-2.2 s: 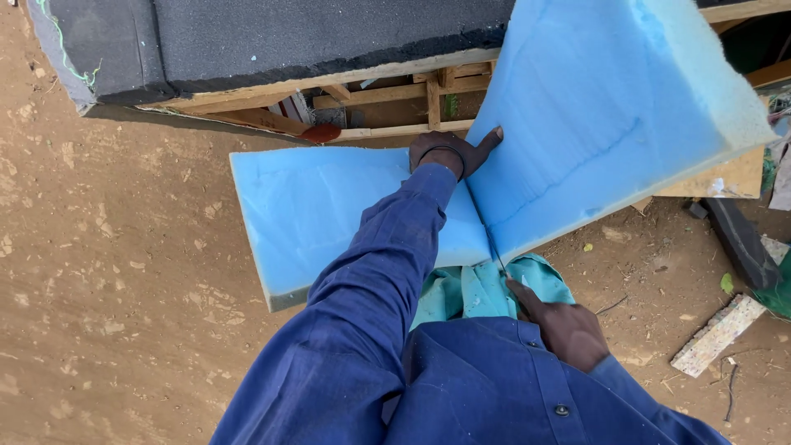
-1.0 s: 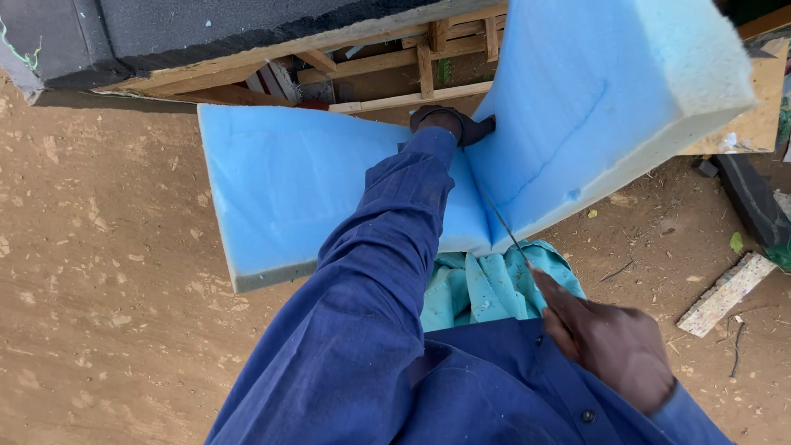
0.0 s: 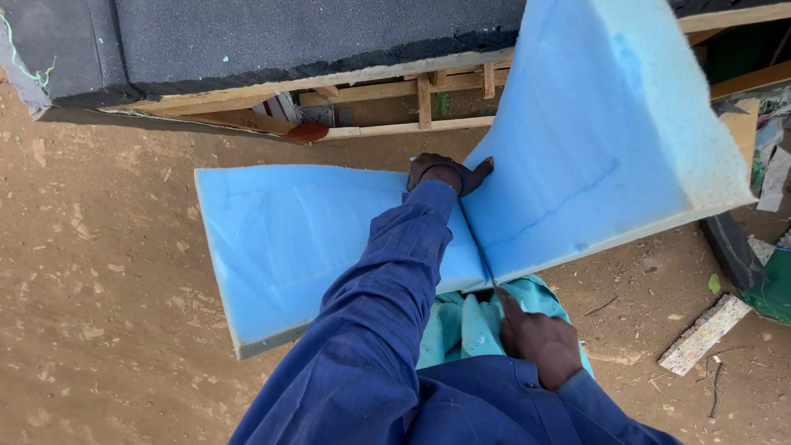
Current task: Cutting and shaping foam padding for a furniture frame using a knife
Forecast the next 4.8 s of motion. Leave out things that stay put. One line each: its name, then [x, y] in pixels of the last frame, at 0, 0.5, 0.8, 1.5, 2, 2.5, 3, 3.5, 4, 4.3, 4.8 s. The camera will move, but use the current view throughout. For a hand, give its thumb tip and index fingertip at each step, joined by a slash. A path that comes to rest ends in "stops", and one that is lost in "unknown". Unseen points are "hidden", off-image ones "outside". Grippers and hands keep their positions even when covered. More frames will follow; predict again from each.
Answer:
long blue foam slab: [480, 222] [480, 228] [483, 228] [475, 208] [583, 215] [686, 7] outside outside outside outside outside
long knife with wrapped handle: [486, 266] [487, 278] [491, 292] [504, 283] [624, 334] hidden outside outside outside [718, 28] [676, 103]
left hand: [493, 158]/[452, 163] [502, 158]/[441, 170] [505, 161]/[444, 172] [494, 264]/[498, 236] [555, 289]/[616, 231] outside outside outside outside outside outside
right hand: [504, 322]/[497, 284] [520, 332]/[499, 287] [522, 345]/[501, 297] [525, 320]/[511, 291] [659, 390]/[633, 339] unknown

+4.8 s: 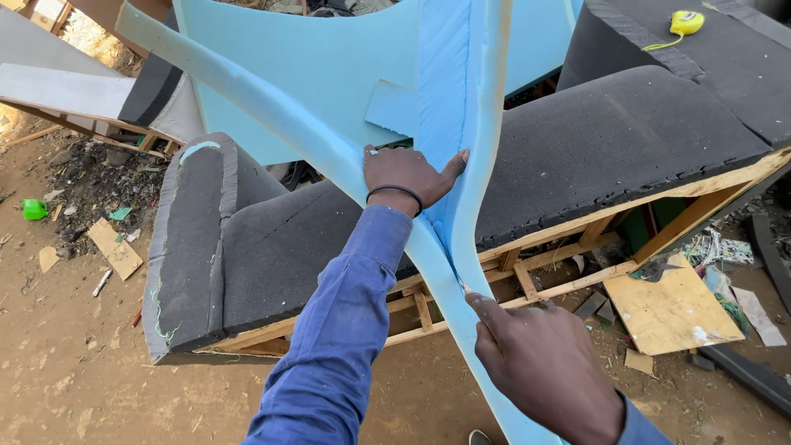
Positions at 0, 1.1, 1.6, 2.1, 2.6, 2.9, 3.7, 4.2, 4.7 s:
long blue foam slab: [439, 247] [445, 260] [436, 256] [448, 268] [444, 271] [440, 271] [445, 277] [449, 283] [444, 284]
long knife with wrapped handle: [457, 278] [470, 277] [463, 256] [480, 290] [489, 305] [477, 294] [483, 289] [487, 293] [474, 277]
left hand: [468, 154]/[417, 195] [449, 193]/[430, 188] [467, 196]/[433, 197] [468, 196]/[423, 209] [461, 197]/[434, 215] [456, 212]/[432, 220] [464, 217]/[438, 222] [440, 263]/[453, 219] [430, 266]/[456, 220]
right hand: [479, 317]/[466, 287] [500, 326]/[487, 289] [482, 290]/[478, 286] [505, 329]/[487, 305] [525, 368]/[510, 330] [496, 341]/[485, 312] [525, 345]/[497, 320] [513, 343]/[499, 312] [506, 326]/[494, 316]

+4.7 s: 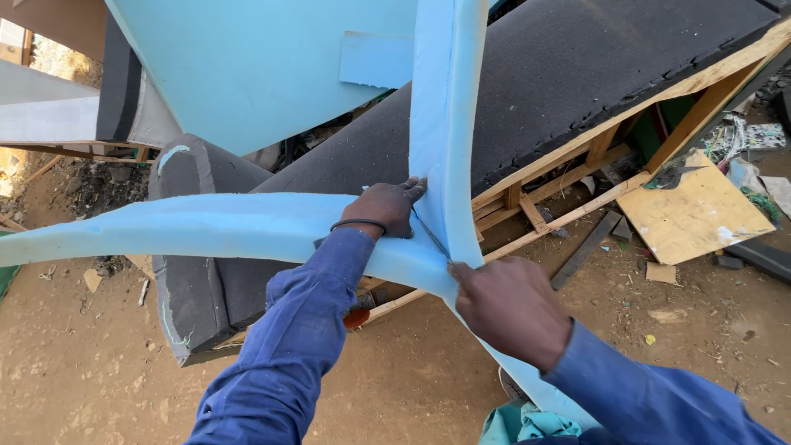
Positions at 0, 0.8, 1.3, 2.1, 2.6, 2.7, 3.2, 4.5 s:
long blue foam slab: [426, 247] [441, 262] [442, 265] [445, 266] [440, 264] [442, 267] [442, 268] [405, 265]
long knife with wrapped handle: [438, 244] [468, 279] [455, 279] [463, 308] [461, 289] [476, 309] [464, 293] hidden
left hand: [408, 232]/[427, 179] [426, 214]/[425, 179] [419, 227]/[436, 178] [423, 230]/[434, 178] [421, 232]/[433, 179] [419, 234]/[433, 180] [421, 232]/[436, 178] [469, 346]/[459, 318]
right hand: [474, 288]/[466, 278] [508, 319]/[485, 288] [498, 318]/[477, 290] [489, 367]/[474, 322] [496, 336]/[475, 300] [509, 360]/[488, 320] [492, 328]/[475, 304] unknown

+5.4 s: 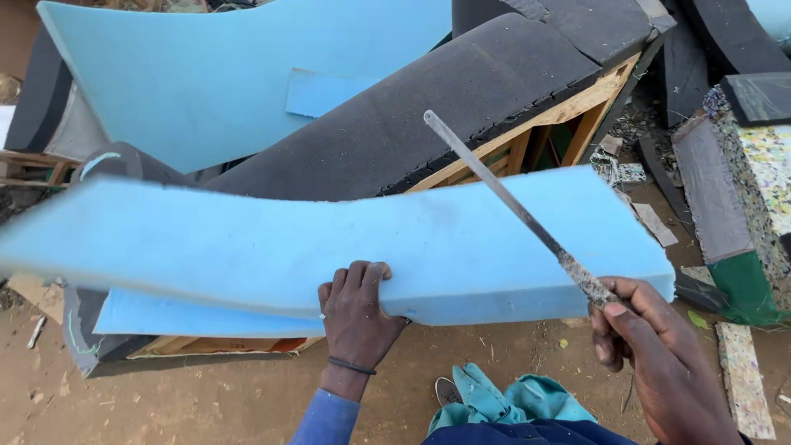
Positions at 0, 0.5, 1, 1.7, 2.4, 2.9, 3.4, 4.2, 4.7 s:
long blue foam slab: [365, 247] [489, 272] [540, 253] [424, 269] [377, 289] [370, 283] [369, 275] [387, 271] [398, 270]
long knife with wrapped handle: [531, 222] [688, 92] [613, 122] [522, 159] [366, 194] [349, 195] [353, 204] [343, 208] [340, 220]
left hand: [399, 310]/[386, 279] [530, 318]/[491, 299] [563, 318]/[518, 305] [475, 294]/[436, 310] [444, 340]/[409, 348] [405, 336]/[380, 330] [338, 174]/[334, 175] [316, 196]/[297, 194] [317, 202]/[310, 196]
right hand: [614, 299]/[588, 298] outside/[770, 156] [765, 178]/[746, 175] [582, 245]/[553, 240] [367, 276]/[393, 260] [369, 266]/[383, 243] [372, 264]/[379, 259] [377, 240]/[370, 212] [363, 243]/[353, 217]

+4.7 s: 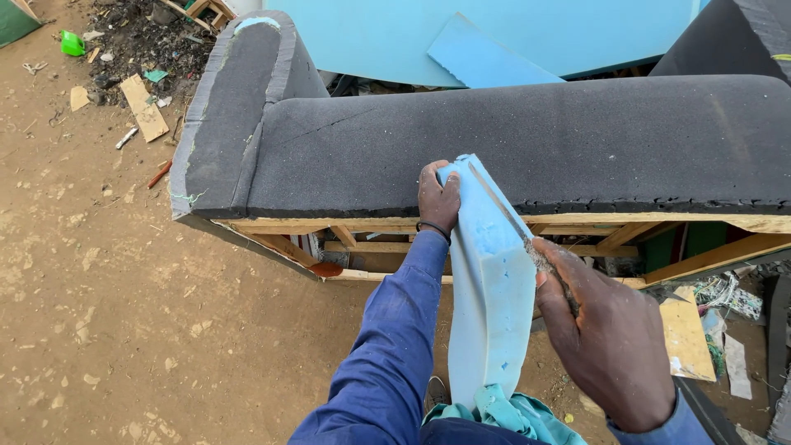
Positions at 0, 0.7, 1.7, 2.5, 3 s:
long blue foam slab: [492, 284] [496, 285] [490, 287] [502, 292] [507, 297]
long knife with wrapped handle: [525, 237] [470, 178] [486, 206] [517, 254] [521, 263]
left hand: [451, 175]/[445, 164] [455, 171]/[446, 165] [467, 251]/[459, 219] [491, 253]/[477, 219] [489, 247]/[484, 220]
right hand: [544, 280]/[538, 240] [483, 181]/[492, 196] [500, 217]/[495, 209] [541, 292]/[532, 254] [546, 321]/[536, 275]

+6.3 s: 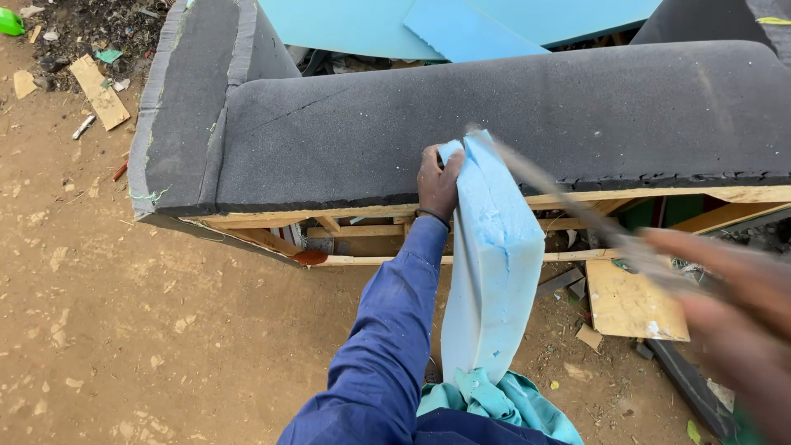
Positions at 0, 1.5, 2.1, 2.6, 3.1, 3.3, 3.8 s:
long blue foam slab: [491, 260] [489, 282] [464, 312] [456, 315] [458, 309] [461, 302] [464, 300]
long knife with wrapped handle: [587, 216] [477, 242] [469, 274] [478, 300] [467, 302] [483, 327] [486, 324]
left hand: [456, 153]/[450, 149] [466, 207]/[454, 209] [441, 250]/[435, 244] [420, 250]/[412, 245] [420, 250]/[413, 245] [422, 250]/[430, 236] [464, 265]/[445, 257]
right hand: [683, 299]/[648, 235] [521, 280]/[500, 255] [498, 315]/[490, 294] [505, 341]/[497, 310] [485, 329]/[476, 310] [506, 367]/[492, 333] [502, 366]/[491, 326]

